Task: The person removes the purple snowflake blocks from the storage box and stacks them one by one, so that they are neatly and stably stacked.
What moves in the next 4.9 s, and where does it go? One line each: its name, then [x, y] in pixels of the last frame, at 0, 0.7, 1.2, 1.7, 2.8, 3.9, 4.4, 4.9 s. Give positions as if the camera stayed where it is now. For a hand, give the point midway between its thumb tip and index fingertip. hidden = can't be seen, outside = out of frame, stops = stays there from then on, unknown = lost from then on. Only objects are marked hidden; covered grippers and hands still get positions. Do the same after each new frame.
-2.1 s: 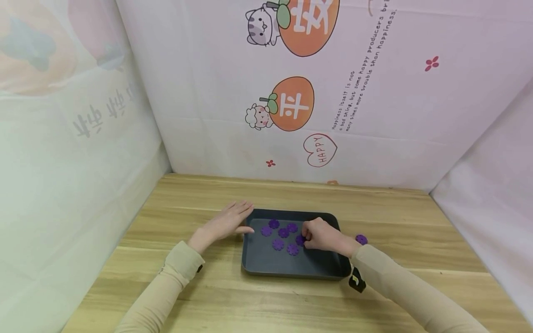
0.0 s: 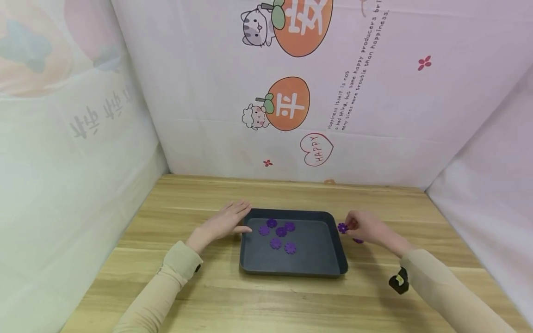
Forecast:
dark purple snowflake block: [342, 228] [353, 231] [357, 234] stops
right hand: [351, 231] [363, 235] [366, 237] [367, 238] [367, 238] [350, 230] [340, 231] [328, 236]

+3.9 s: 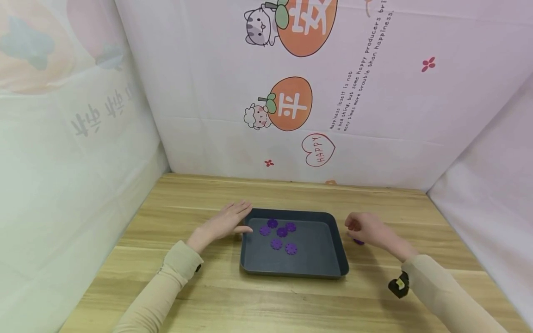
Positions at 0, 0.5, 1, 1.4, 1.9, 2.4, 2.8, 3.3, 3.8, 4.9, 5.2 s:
right hand: [352, 231] [342, 233] [329, 237] [320, 241] [310, 245] [302, 247] [299, 248] [298, 249] [297, 248] [297, 249] [300, 247]

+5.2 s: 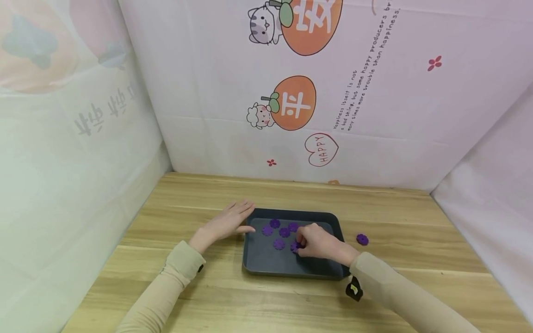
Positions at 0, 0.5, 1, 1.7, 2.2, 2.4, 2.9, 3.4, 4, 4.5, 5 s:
purple snowflake block: [296, 247] [306, 242] [319, 237] [338, 230] [349, 231] [353, 232] [360, 233] [363, 236] stops
right hand: [303, 247] [313, 243] [325, 239] [345, 234] [356, 234] [360, 235] [368, 237] [370, 239] [370, 241] [370, 241] [367, 236]

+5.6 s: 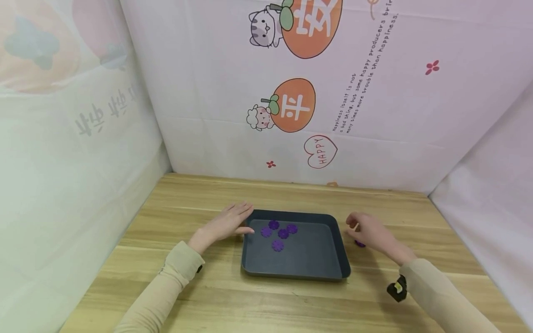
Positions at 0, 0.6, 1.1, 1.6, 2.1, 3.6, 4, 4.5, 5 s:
right hand: [351, 229] [334, 225] [324, 224] [313, 226] [303, 229] [297, 229] stops

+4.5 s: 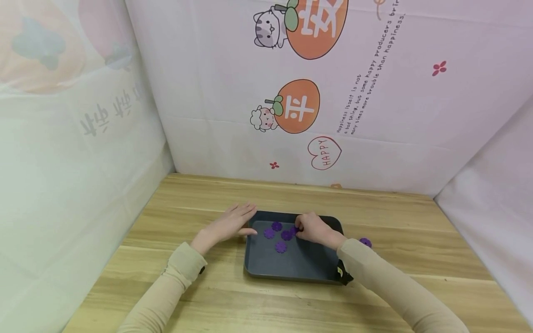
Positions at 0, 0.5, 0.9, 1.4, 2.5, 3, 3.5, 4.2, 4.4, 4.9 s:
purple snowflake block: [296, 230] [295, 230] [296, 230] [303, 231] [328, 230] [336, 226] [349, 229] [363, 236] [364, 239] [365, 240]
right hand: [302, 231] [301, 232] [302, 232] [309, 231] [335, 231] [344, 230] [356, 233] [371, 240] stops

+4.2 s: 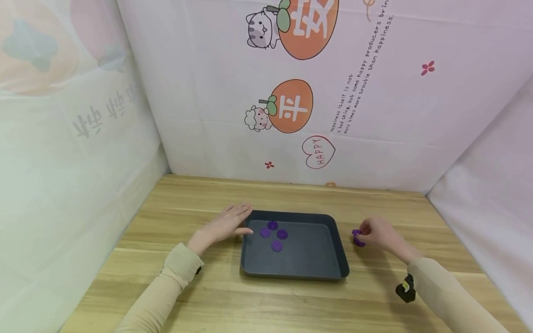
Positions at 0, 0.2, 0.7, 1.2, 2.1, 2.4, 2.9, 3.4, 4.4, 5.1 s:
right hand: [364, 237] [365, 240] [366, 241] [366, 241] [365, 238] [359, 235] [349, 229] [336, 225] [314, 228] [301, 230]

